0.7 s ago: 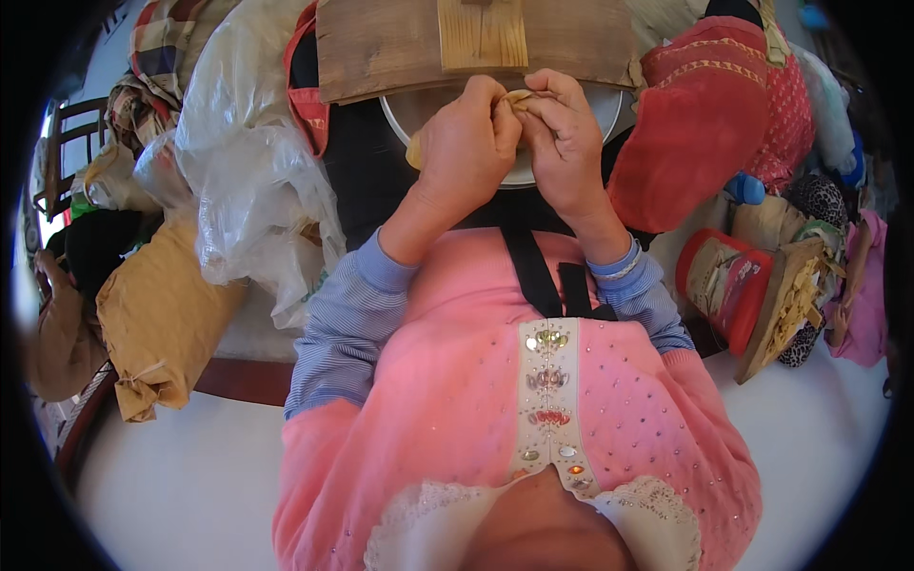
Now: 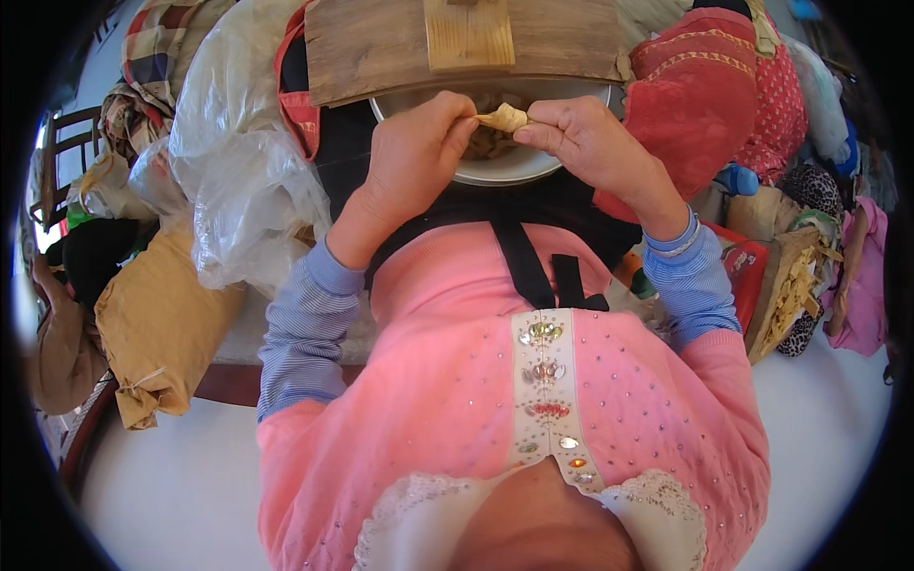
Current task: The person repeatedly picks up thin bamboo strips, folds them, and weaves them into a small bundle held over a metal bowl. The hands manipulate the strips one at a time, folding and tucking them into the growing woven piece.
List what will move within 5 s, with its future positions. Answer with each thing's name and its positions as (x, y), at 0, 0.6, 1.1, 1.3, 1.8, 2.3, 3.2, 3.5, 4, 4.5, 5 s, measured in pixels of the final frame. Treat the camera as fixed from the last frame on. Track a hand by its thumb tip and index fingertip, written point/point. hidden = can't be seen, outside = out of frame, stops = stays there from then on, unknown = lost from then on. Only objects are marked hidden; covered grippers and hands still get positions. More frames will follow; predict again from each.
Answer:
pale yellow bamboo strip: hidden (501, 94) (469, 30) (483, 46) (485, 181) (517, 88) (515, 101) (503, 125) (517, 140) hidden hidden
left hand: (468, 120)/(464, 114) (480, 93)/(480, 103) (445, 18)/(447, 24) (431, 36)/(423, 42) (503, 111)/(490, 140) (523, 111)/(532, 100) (507, 96)/(510, 113) (489, 145)/(487, 148) (488, 149)/(474, 148) (449, 57)/(457, 54) (415, 33)/(414, 38)
right hand: (523, 131)/(532, 132) (523, 90)/(516, 93) (496, 26)/(497, 25) (512, 43)/(510, 32) (474, 185)/(467, 203) (520, 84)/(508, 66) (521, 108)/(516, 98) (534, 94)/(528, 83) (538, 134)/(539, 121) (516, 43)/(510, 45) (523, 42)/(526, 35)

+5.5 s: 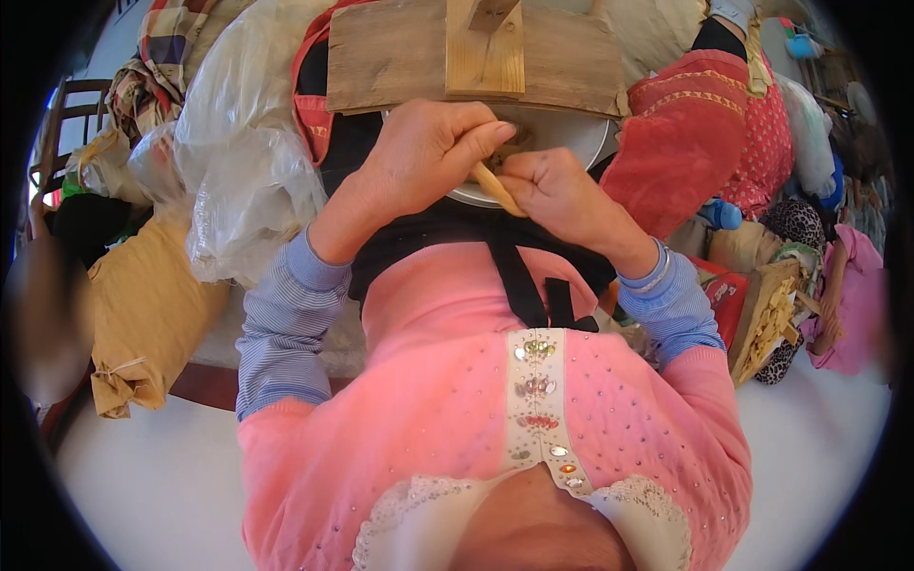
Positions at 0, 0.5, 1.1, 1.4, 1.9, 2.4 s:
pale yellow bamboo strip: (494, 187) (518, 110) (519, 161) (519, 126) (521, 130) hidden
left hand: (500, 128)/(482, 144) (524, 138)/(531, 136) (519, 174)/(530, 137) (514, 111)/(517, 117) (487, 149)/(486, 140) (455, 65)/(461, 65)
right hand: (493, 183)/(499, 192) (510, 109)/(508, 96) (523, 156)/(500, 159) (525, 133)/(516, 130) (544, 99)/(532, 92) (518, 66)/(513, 64)

